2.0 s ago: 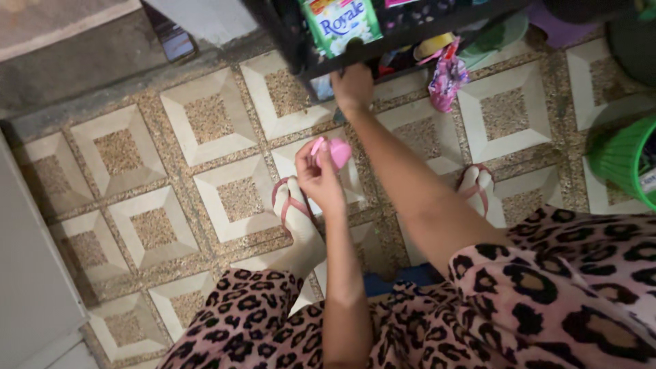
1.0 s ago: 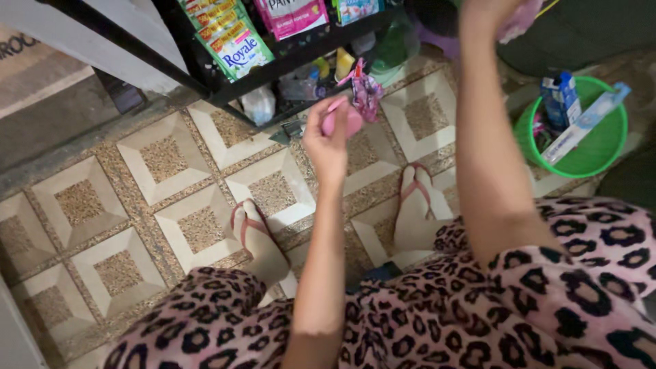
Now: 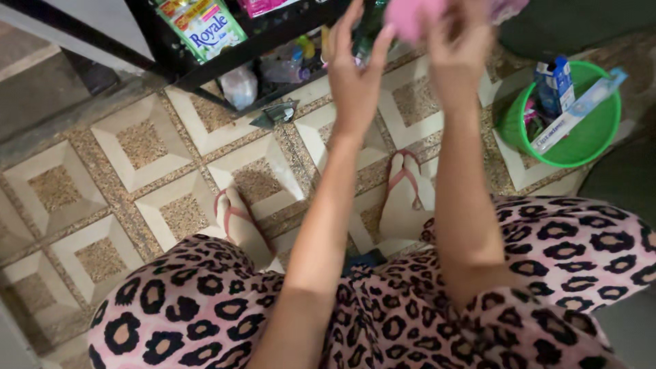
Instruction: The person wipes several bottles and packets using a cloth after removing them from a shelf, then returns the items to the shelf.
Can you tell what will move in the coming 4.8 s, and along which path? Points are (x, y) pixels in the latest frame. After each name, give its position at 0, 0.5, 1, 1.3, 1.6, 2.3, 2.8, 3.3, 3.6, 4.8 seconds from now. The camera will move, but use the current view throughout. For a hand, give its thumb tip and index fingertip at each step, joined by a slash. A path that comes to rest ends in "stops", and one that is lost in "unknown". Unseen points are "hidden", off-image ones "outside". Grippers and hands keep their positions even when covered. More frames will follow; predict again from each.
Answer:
small clear bottle with purple cap: (284, 72) (284, 72) (284, 72) (284, 72) (268, 94) (230, 146) (233, 149) (232, 138) (225, 128) (232, 129)
small clear bottle with pink cap: hidden hidden hidden hidden hidden (320, 39) (281, 144) (245, 140) stops
small clear bottle with blue cap: (296, 55) (296, 55) (296, 55) (296, 55) (296, 55) (296, 55) (296, 55) (296, 55) (296, 55) (430, 97)
left hand: (388, 37)/(365, 8) (419, 52)/(413, 35) (319, 73)/(316, 57) (307, 66)/(311, 55) (286, 62)/(280, 49) (216, 148)/(206, 152) (238, 146)/(226, 145) (236, 137)/(224, 129) (226, 131)/(213, 121) (424, 106)/(426, 90)

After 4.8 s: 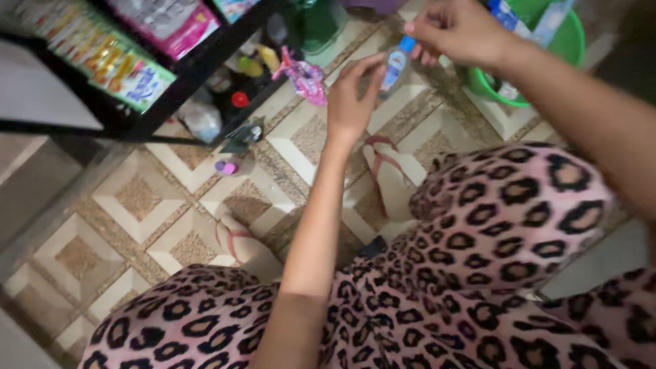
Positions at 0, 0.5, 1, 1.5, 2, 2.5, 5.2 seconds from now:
small clear bottle with blue cap: (396, 66) (318, 102) (274, 139) (272, 130) stops
small yellow bottle with green cap: (249, 67) (249, 67) (261, 82) (274, 99) (286, 114) (289, 120) (289, 120)
small container with red cap: (240, 99) (240, 99) (240, 99) (240, 99) (240, 99) (253, 89) hidden
small yellow tube: (270, 58) (270, 58) (270, 58) (270, 58) (270, 58) (270, 58) (279, 90)
left hand: (381, 71)/(379, 56) (324, 100)/(316, 88) (279, 142)/(276, 129) (270, 124)/(259, 116) (244, 97)/(245, 95) (246, 95)/(241, 92) (263, 95)/(259, 97)
right hand: (407, 28)/(412, 44) (319, 90)/(326, 88) (271, 68)/(262, 62) (266, 74)/(260, 72) (282, 116)/(278, 109) (283, 111)/(279, 95) outside

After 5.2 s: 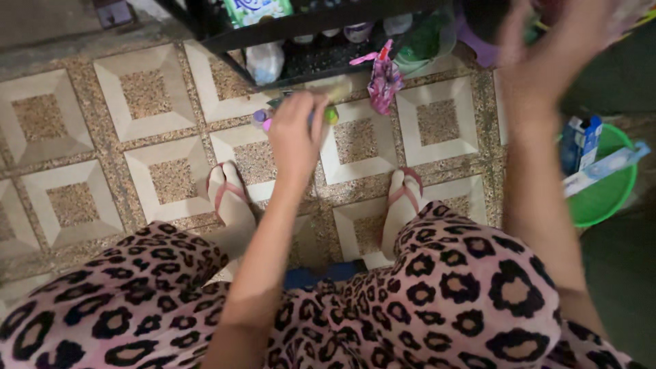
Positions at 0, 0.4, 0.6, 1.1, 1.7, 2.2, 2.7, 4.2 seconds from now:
small yellow tube: (334, 92) (289, 138) (288, 136) (291, 134) (294, 132) (294, 132) (294, 132) hidden
purple and gray cloth: (546, 50) (546, 50) (546, 50) (556, 43) (457, 194) (374, 198) (375, 193) (280, 282)
left hand: (324, 104)/(317, 103) (281, 147)/(278, 143) (278, 147)/(275, 142) (290, 137)/(280, 125) (348, 168)/(347, 139) (318, 120)/(304, 112) (305, 32)/(298, 22) (231, 181)/(257, 156)
right hand: (523, 16)/(535, 6) (326, 115)/(326, 89) (323, 109)/(323, 84) (616, 14)/(655, 19) (465, 138)/(467, 135) (389, 161)/(386, 165) (389, 165)/(388, 173) (306, 228)/(314, 199)

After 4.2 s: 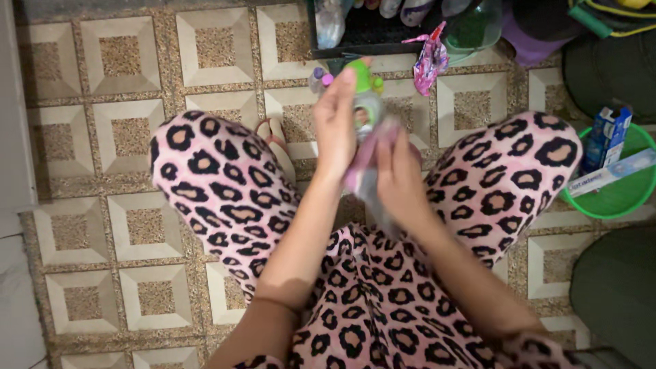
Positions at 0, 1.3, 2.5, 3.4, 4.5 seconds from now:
purple and gray cloth: (371, 172) (381, 109) (382, 69) (362, 70) (336, 55)
baby oil bottle with green cap: (363, 106) (397, 82) (383, 107) (349, 55) (343, 74)
left hand: (345, 75)/(363, 64) (393, 101)/(394, 70) (361, 109)/(382, 127) (333, 79)/(335, 68) (323, 95)/(337, 97)
right hand: (386, 146)/(394, 123) (391, 79)/(404, 67) (396, 43)/(380, 42) (345, 114)/(348, 76) (336, 122)/(347, 83)

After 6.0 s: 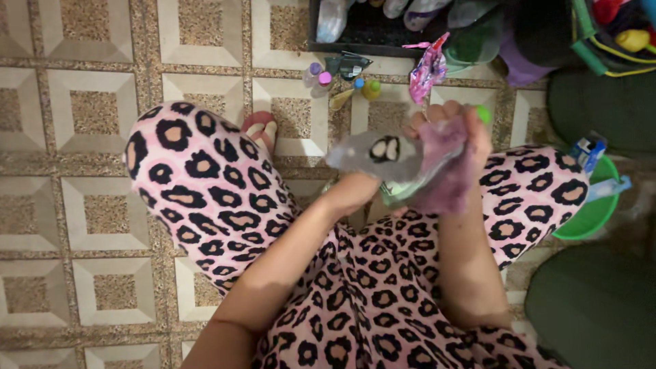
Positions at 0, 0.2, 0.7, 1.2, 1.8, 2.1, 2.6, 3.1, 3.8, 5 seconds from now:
purple and gray cloth: (415, 164) (436, 174) (414, 111) (471, 89) (384, 136) (377, 134) (360, 136) (344, 155) (362, 146) (439, 132)
baby oil bottle with green cap: (428, 167) (437, 174) (397, 113) (397, 145) (399, 127) (390, 125) (341, 101) (283, 90) (299, 81) (299, 81)
left hand: (397, 160)/(410, 163) (406, 169)/(423, 185) (372, 124)/(372, 118) (383, 136)/(383, 130) (365, 131)/(377, 142) (356, 129)/(367, 129) (326, 116)/(339, 119) (296, 101)/(278, 88) (315, 91)/(301, 91) (390, 35)/(383, 34)
right hand: (474, 113)/(457, 123) (498, 114)/(472, 127) (392, 129)/(419, 108) (403, 83)/(411, 102) (403, 106)/(384, 104) (395, 121)/(389, 117) (368, 142)/(363, 135) (368, 141)/(357, 149) (390, 148)/(381, 152) (450, 159)/(438, 149)

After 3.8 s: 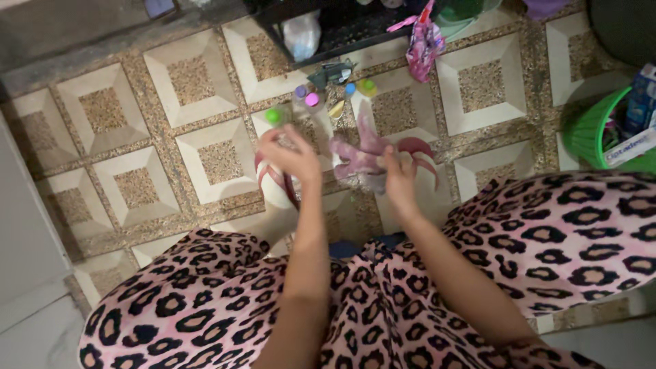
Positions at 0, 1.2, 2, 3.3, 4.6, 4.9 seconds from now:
purple and gray cloth: (363, 156) (432, 126) (406, 119) (382, 172) (445, 69) (418, 156)
blue and white body scrub tube: hidden (367, 45) (373, 146) (377, 169) (366, 162) (380, 187)
left hand: (296, 122)/(282, 126) (341, 50)/(335, 50) (383, 158)/(367, 118) (378, 197)/(375, 161) (341, 159)/(371, 152) (362, 159)/(403, 194)
right hand: (390, 151)/(385, 155) (449, 155)/(439, 141) (402, 76)/(402, 59) (353, 226)/(336, 186) (501, 29)/(444, 36) (442, 62)/(397, 104)

